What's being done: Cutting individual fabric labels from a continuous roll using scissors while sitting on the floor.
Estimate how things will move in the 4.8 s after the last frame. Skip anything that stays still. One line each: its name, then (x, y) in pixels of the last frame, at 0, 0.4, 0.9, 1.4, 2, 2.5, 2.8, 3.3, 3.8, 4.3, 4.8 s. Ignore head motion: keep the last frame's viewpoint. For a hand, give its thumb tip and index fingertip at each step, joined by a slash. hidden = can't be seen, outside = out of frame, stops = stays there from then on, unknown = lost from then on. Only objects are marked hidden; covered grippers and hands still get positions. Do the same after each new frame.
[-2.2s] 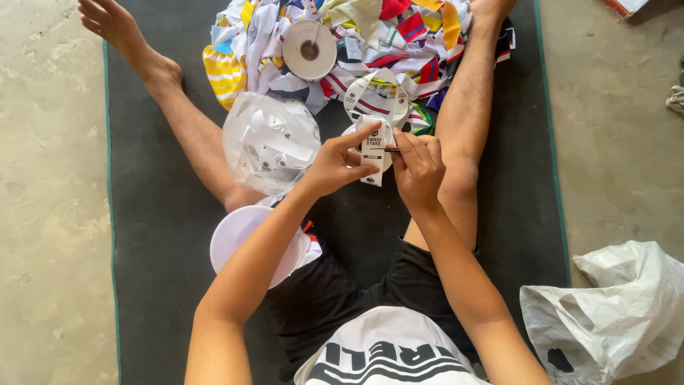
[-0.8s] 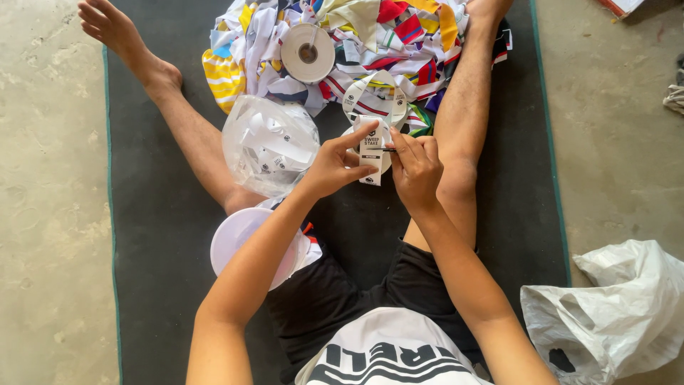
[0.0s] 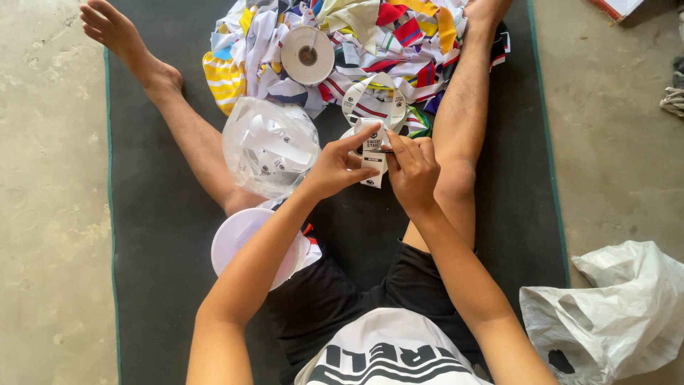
small thread snips: (387, 151) (383, 152) (383, 152) (399, 148) (388, 152) (387, 151) (388, 152) (403, 146) (425, 147) (422, 159) (424, 161)
cut white fabric label: hidden hidden hidden hidden hidden hidden hidden hidden (376, 172) (357, 144) (276, 123)
left hand: (375, 175)/(377, 123) (375, 175)/(377, 123) (376, 173)/(377, 124) (374, 174)/(373, 124) (372, 176)/(373, 128) (372, 175)/(373, 126) (375, 176)/(375, 124) (376, 176)/(376, 121) (376, 179)/(380, 127) (359, 153)/(352, 109) (281, 135)/(254, 97)
right hand: (386, 146)/(389, 131) (385, 145)/(382, 131) (385, 144)/(380, 130) (396, 144)/(400, 134) (387, 145)/(389, 133) (388, 145)/(389, 131) (388, 145)/(388, 131) (394, 140)/(401, 131) (384, 138)/(394, 131) (404, 150)/(410, 148) (405, 152)/(410, 149)

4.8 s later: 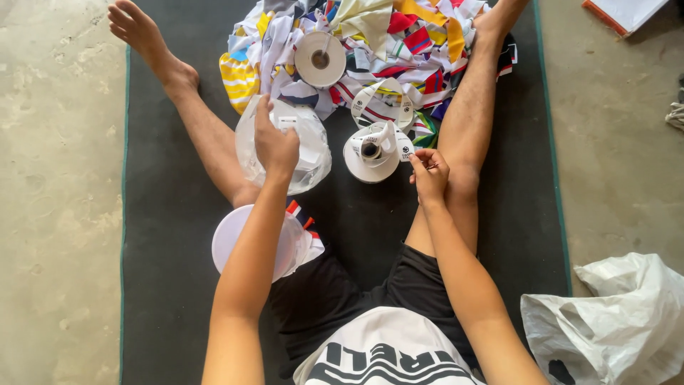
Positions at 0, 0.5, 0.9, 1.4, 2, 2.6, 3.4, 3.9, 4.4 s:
small thread snips: (430, 165) (430, 163) (443, 167) (421, 191) (419, 203) (414, 205) (406, 202) (418, 186) (400, 158)
left hand: (291, 132)/(268, 95) (319, 148)/(296, 105) (368, 172)/(369, 146) (386, 182)/(394, 143) (380, 199)/(403, 168) (379, 151)/(389, 123) (380, 164)/(371, 108) (374, 168)/(364, 108) (375, 172)/(368, 109)
right hand: (411, 155)/(416, 153) (412, 155)/(419, 149) (411, 158)/(409, 154) (391, 173)/(391, 169) (395, 178)/(396, 174) (385, 185)/(385, 180) (373, 190)/(371, 186) (402, 172)/(404, 169) (398, 163)/(402, 155)

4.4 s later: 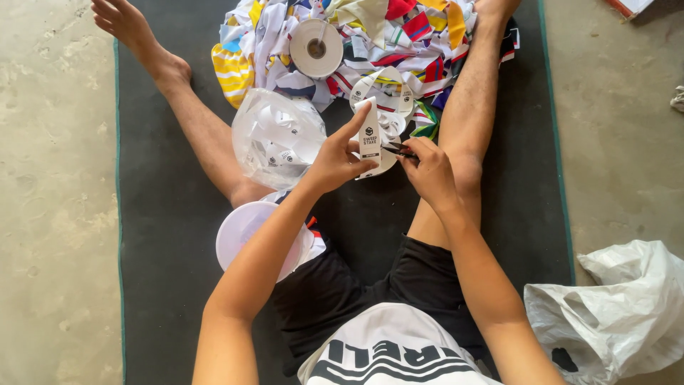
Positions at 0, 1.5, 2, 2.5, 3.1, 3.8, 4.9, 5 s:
right hand: (398, 156)/(402, 148) (397, 147)/(390, 129) (397, 148)/(390, 130) stops

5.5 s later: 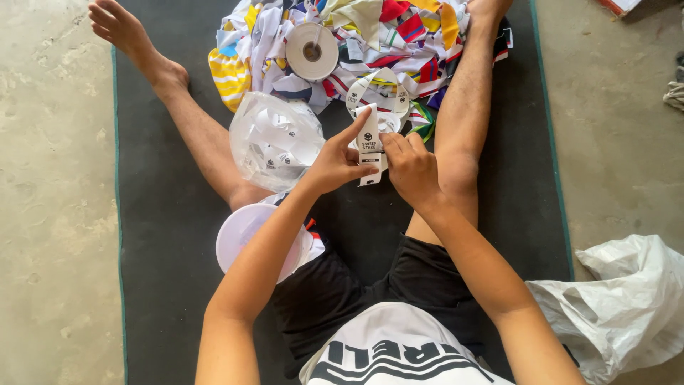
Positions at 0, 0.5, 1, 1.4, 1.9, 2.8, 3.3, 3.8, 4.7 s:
small thread snips: (382, 153) (380, 153) (381, 153) (381, 154) (380, 153) (413, 147) (402, 169) (399, 185) (393, 197)
cut white fabric label: hidden hidden hidden hidden (371, 171) (344, 157) hidden hidden hidden
left hand: (374, 172)/(367, 110) (377, 174)/(371, 111) (377, 175)/(372, 111) (377, 174)/(371, 111) (374, 173)/(367, 113) (349, 160)/(347, 102) (302, 144)/(291, 96) (401, 186)/(403, 133) (386, 161)/(396, 132)
right hand: (387, 145)/(382, 137) (386, 146)/(382, 141) (387, 147)/(383, 141) (387, 147)/(384, 142) (390, 148)/(383, 142) (400, 152)/(401, 140) (392, 172)/(390, 163) (383, 185)/(379, 176) (377, 200)/(376, 196)

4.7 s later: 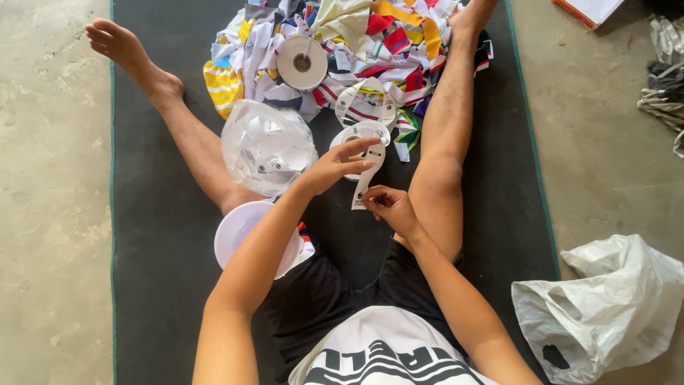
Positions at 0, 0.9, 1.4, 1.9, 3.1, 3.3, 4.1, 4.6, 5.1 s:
small thread snips: (381, 200) (376, 197) (374, 191) (381, 175) (374, 141) stops
roll of white printed label ribbon: (361, 153) (356, 146) (353, 145) (353, 144) (354, 134) stops
left hand: (371, 163)/(380, 137) (361, 161)/(350, 108) (357, 158)/(346, 107) (353, 153)/(343, 107) (360, 166)/(355, 112) stops
right hand: (364, 203)/(363, 199) (359, 201)/(357, 196) (357, 195)/(355, 191) (366, 177)/(364, 169) (370, 141)/(374, 128) stops

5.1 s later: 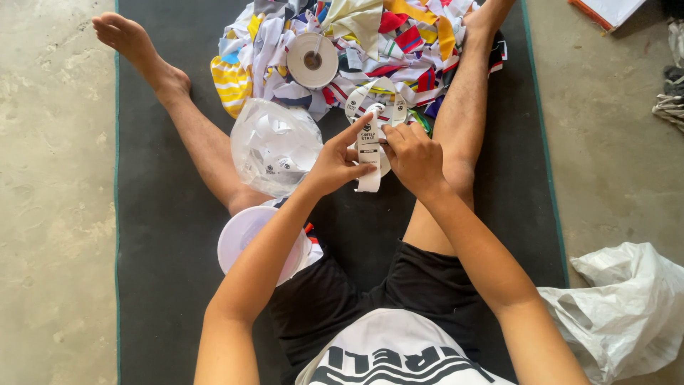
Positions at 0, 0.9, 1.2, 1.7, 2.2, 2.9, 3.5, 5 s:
small thread snips: (384, 141) (382, 142) (381, 142) (380, 143) (379, 143) (379, 143) (406, 138) (378, 177)
roll of white printed label ribbon: (368, 134) (368, 133) (369, 133) (369, 133) (368, 133) (369, 132) (374, 134) (369, 151)
left hand: (374, 169)/(370, 114) (373, 170)/(369, 113) (373, 170)/(369, 113) (374, 171)/(369, 113) (372, 170)/(369, 114) (373, 172)/(369, 114) (370, 175)/(380, 123) (353, 180)/(362, 165)
right hand: (383, 141)/(385, 128) (384, 142)/(385, 130) (385, 142)/(385, 130) (382, 144)/(385, 133) (380, 142)/(384, 135) (385, 145)/(387, 139) (376, 142)/(378, 141) (378, 173)/(381, 169)

